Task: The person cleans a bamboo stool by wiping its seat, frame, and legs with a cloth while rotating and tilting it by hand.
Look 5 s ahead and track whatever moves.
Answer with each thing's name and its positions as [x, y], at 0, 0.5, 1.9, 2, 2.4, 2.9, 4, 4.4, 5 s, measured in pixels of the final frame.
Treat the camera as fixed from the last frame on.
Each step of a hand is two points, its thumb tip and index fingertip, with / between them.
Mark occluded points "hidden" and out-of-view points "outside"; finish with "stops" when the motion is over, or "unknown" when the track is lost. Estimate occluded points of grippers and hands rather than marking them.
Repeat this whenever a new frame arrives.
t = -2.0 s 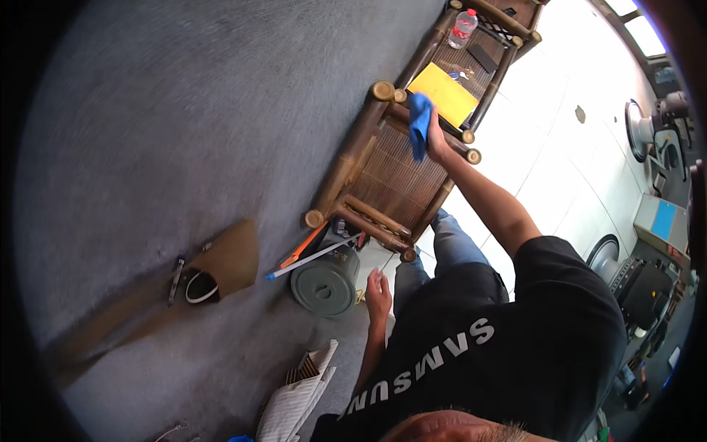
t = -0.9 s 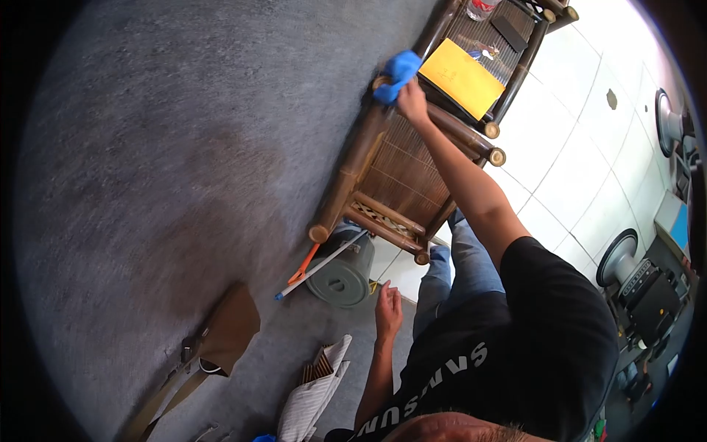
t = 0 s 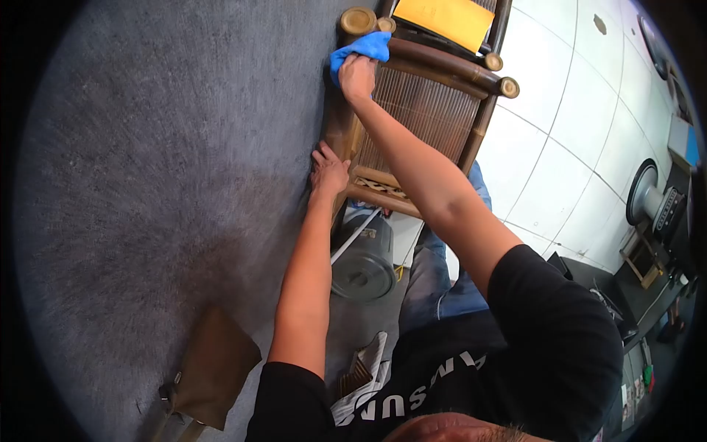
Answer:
blue cleaning cloth: [360, 51] [330, 95] [354, 155] [379, 106] [380, 75] [347, 147] [357, 178] [349, 158] [342, 193]
right hand: [354, 52]/[364, 53] [333, 89]/[361, 73] [367, 143]/[363, 146] [389, 106]/[379, 110] [374, 91]/[374, 78] [349, 162]/[339, 146] [361, 185]/[357, 177] [345, 162]/[341, 148] [350, 192]/[350, 177]

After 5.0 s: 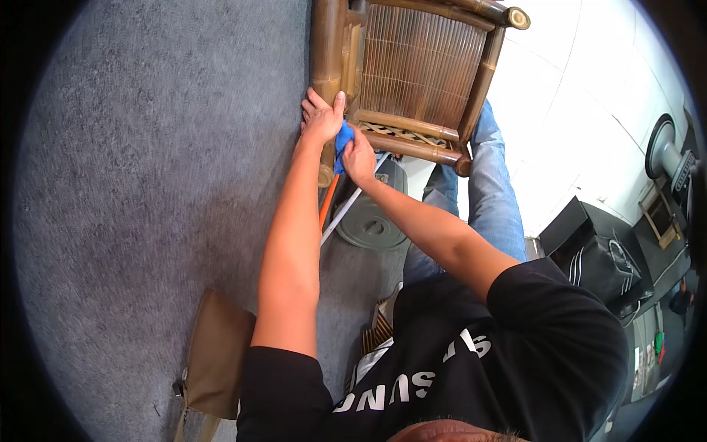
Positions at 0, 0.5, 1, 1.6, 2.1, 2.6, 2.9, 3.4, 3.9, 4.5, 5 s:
blue cleaning cloth: [344, 141] [355, 122] [345, 149] [343, 152] [329, 158] [363, 128] [398, 144] [408, 122] [426, 146] [464, 153] [462, 154]
right hand: [352, 139]/[350, 123] [357, 137]/[355, 123] [350, 165]/[340, 151] [342, 159]/[341, 154] [332, 176]/[322, 161] [370, 145]/[361, 132] [406, 162]/[393, 151] [400, 147]/[391, 123] [436, 160]/[429, 146] [459, 165]/[471, 151] [459, 156]/[471, 154]

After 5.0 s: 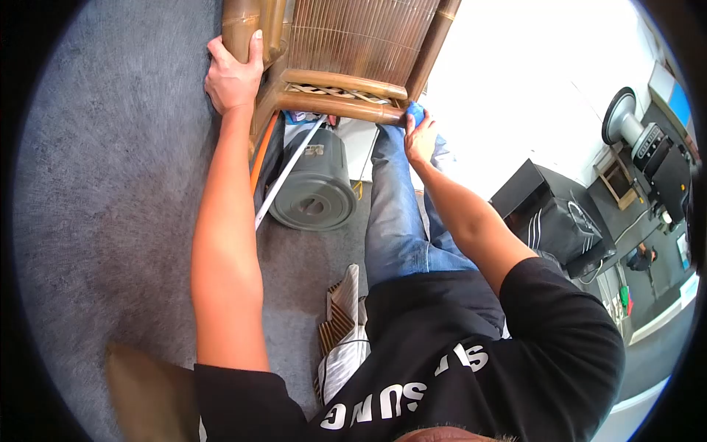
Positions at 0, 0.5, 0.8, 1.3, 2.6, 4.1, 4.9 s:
blue cleaning cloth: [414, 113] [439, 121] [412, 125] [421, 125] [444, 121] [428, 112] [408, 147]
right hand: [411, 115]/[425, 112] [451, 109]/[436, 115] [407, 133]/[423, 117] [424, 122]/[432, 117] [432, 122]/[442, 116] [432, 103]/[423, 104] [420, 132]/[401, 133]

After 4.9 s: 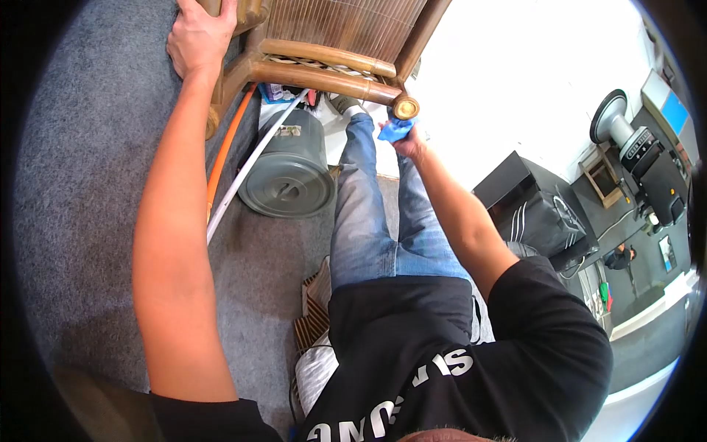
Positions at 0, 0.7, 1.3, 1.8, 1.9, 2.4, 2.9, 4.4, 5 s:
blue cleaning cloth: [394, 129] [410, 84] [421, 89] [418, 84] [414, 80] [355, 67] [390, 82] [333, 60] [332, 65]
right hand: [408, 113]/[388, 114] [411, 84]/[416, 81] [431, 74]/[417, 79] [420, 81]/[423, 85] [415, 75]/[418, 79] [352, 64]/[361, 60] [372, 72]/[379, 67] [326, 40]/[333, 49] [331, 57]/[339, 63]

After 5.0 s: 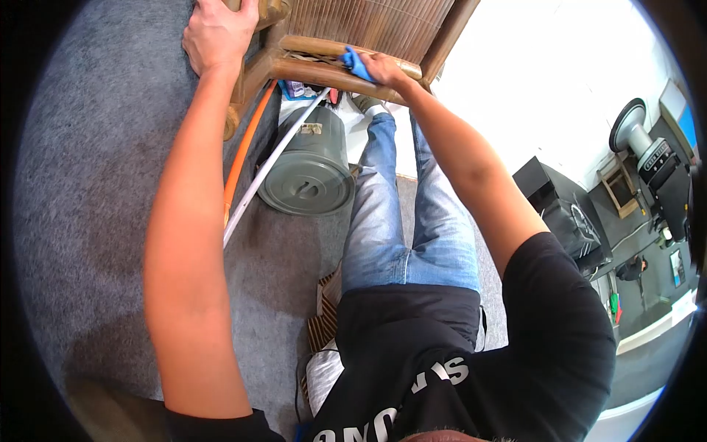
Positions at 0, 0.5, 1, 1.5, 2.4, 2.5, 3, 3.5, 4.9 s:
blue cleaning cloth: [357, 64] [353, 34] [365, 75] [297, 74] [395, 110] [381, 106] [297, 90] [389, 109] [488, 27]
right hand: [356, 56]/[364, 62] [359, 21]/[364, 28] [368, 76]/[375, 68] [292, 100]/[291, 91] [412, 107]/[404, 97] [410, 102]/[399, 88] [330, 77]/[305, 72] [422, 102]/[402, 91] [491, 22]/[500, 24]

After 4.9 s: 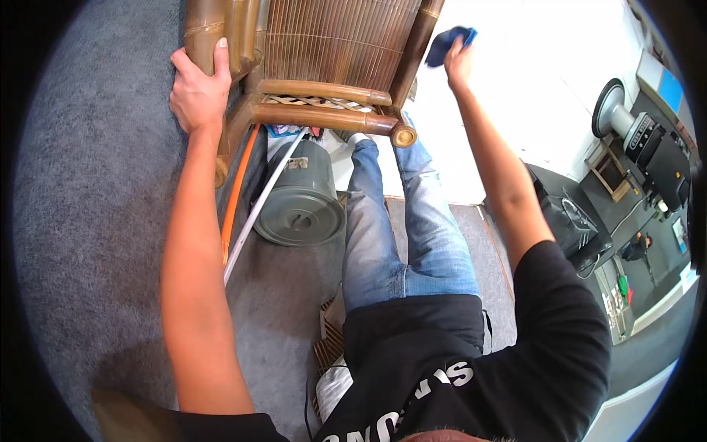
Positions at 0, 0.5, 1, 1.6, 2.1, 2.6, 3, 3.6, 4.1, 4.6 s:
blue cleaning cloth: [447, 44] [415, 41] outside [391, 83] outside [376, 36] outside outside [346, 76] outside
right hand: [450, 39]/[459, 39] [405, 67]/[404, 51] outside [380, 89]/[379, 81] [393, 10]/outside [378, 33]/[386, 29] [370, 16]/outside outside [348, 102]/[336, 95] outside

